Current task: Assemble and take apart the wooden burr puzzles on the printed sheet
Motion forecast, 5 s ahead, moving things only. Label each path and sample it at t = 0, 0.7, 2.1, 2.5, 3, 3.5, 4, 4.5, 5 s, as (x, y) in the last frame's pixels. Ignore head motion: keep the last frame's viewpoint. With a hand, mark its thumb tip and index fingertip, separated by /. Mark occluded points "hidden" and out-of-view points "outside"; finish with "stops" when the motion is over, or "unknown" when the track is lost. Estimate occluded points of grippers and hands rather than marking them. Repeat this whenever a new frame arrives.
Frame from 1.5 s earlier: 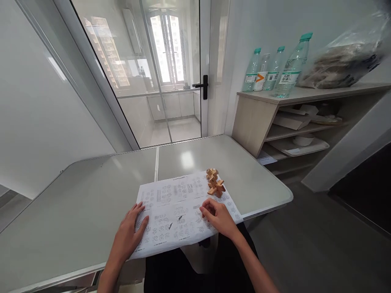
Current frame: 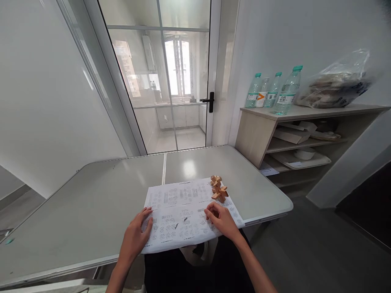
large wooden cross burr puzzle: (219, 194) (219, 194) (219, 194) (219, 194) (219, 194) (220, 193) (211, 195) (195, 191) (191, 206)
left hand: (152, 218)/(153, 211) (150, 219)/(150, 210) (149, 220)/(149, 211) (150, 220)/(150, 211) (150, 220)/(151, 211) (150, 220)/(151, 211) (151, 220)/(151, 212) (164, 214)/(162, 204) (199, 222)/(192, 197)
right hand: (204, 208)/(207, 214) (205, 208)/(208, 214) (205, 211)/(208, 215) (205, 210)/(208, 215) (208, 208)/(208, 204) (214, 201)/(224, 188) (215, 198)/(214, 199) (201, 191)/(201, 193) (202, 207)/(201, 208)

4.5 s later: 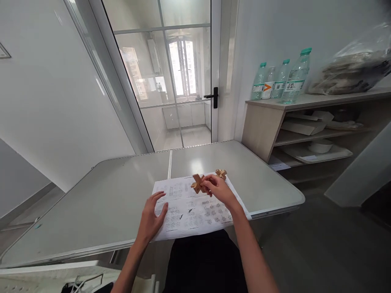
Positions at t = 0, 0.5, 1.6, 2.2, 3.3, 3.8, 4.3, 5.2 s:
large wooden cross burr puzzle: (199, 184) (195, 198) (196, 202) (195, 201) (204, 189) (202, 190) (199, 195) (199, 198)
left hand: (167, 203)/(166, 194) (200, 210)/(194, 188) (206, 214)/(197, 190) (204, 212)/(198, 192) (183, 193)/(180, 187) (183, 196)/(175, 186) unknown
right hand: (203, 182)/(203, 184) (203, 197)/(203, 197) (201, 197)/(202, 199) (199, 193)/(201, 200) (208, 185)/(210, 190) (208, 186)/(209, 191) (202, 189)/(204, 195) (202, 189)/(195, 195)

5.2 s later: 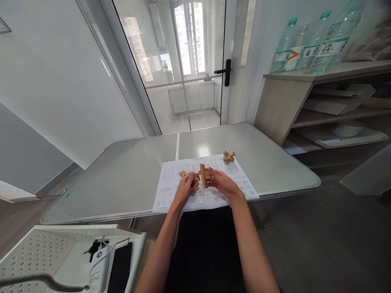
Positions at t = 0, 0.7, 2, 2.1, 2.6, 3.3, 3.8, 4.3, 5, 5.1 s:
large wooden cross burr puzzle: (204, 176) (217, 170) (210, 173) (210, 175) (204, 176) (187, 169) (174, 166) stops
flat notched wooden piece: (195, 177) (197, 168) (206, 179) (205, 179) (199, 179) hidden hidden hidden hidden hidden
left hand: (195, 172)/(198, 180) (189, 169)/(192, 176) (203, 176)/(204, 178) (200, 175)/(200, 175) (210, 187)/(198, 167) (192, 171)/(186, 164) (177, 165)/(172, 160) stops
right hand: (208, 168)/(201, 173) (215, 162)/(212, 167) (208, 173)/(208, 172) (209, 173)/(208, 171) (208, 177)/(203, 177) (211, 177)/(208, 176) (210, 177)/(207, 175) (212, 178)/(209, 176) (220, 166)/(221, 159) (222, 164)/(226, 156)

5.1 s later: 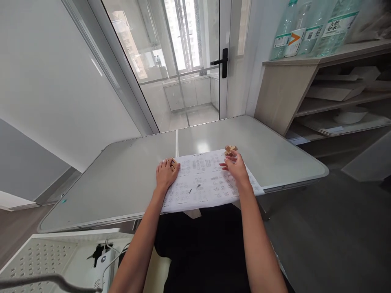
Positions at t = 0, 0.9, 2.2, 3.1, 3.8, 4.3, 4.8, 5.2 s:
small wooden burr puzzle: (231, 151) (228, 154) (192, 174) (190, 173) (188, 172) (188, 172) (192, 175) (194, 176)
left hand: (178, 164)/(172, 158) (179, 162)/(174, 157) (201, 179)/(189, 167) (198, 179)/(188, 164) (190, 175)/(189, 166) (191, 176)/(186, 165) (200, 180)/(190, 165) (201, 181)/(191, 167)
right hand: (225, 159)/(229, 150) (222, 153)/(225, 153) (196, 171)/(197, 172) (192, 175)/(195, 170) (191, 172)/(196, 173) (193, 165)/(200, 178) (191, 167)/(191, 171) (191, 168)/(193, 172)

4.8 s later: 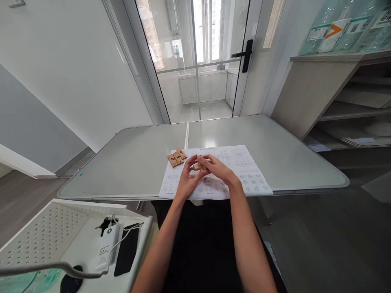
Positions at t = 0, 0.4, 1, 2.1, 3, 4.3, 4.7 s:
small wooden burr puzzle: (199, 164) (201, 166) (201, 166) (203, 162) (202, 160) (205, 155) (207, 154)
small notched wooden stick: hidden hidden hidden hidden hidden (186, 163) (198, 169)
left hand: (206, 171)/(198, 155) (207, 172)/(199, 157) (208, 173)/(199, 157) (202, 170)/(197, 167) (201, 165)/(197, 167) (194, 162)/(188, 157) (204, 171)/(198, 161)
right hand: (199, 156)/(198, 161) (199, 157)/(200, 163) (199, 159)/(200, 163) (205, 165)/(202, 158) (202, 157)/(200, 161) (207, 155)/(209, 154) (210, 154)/(211, 153)

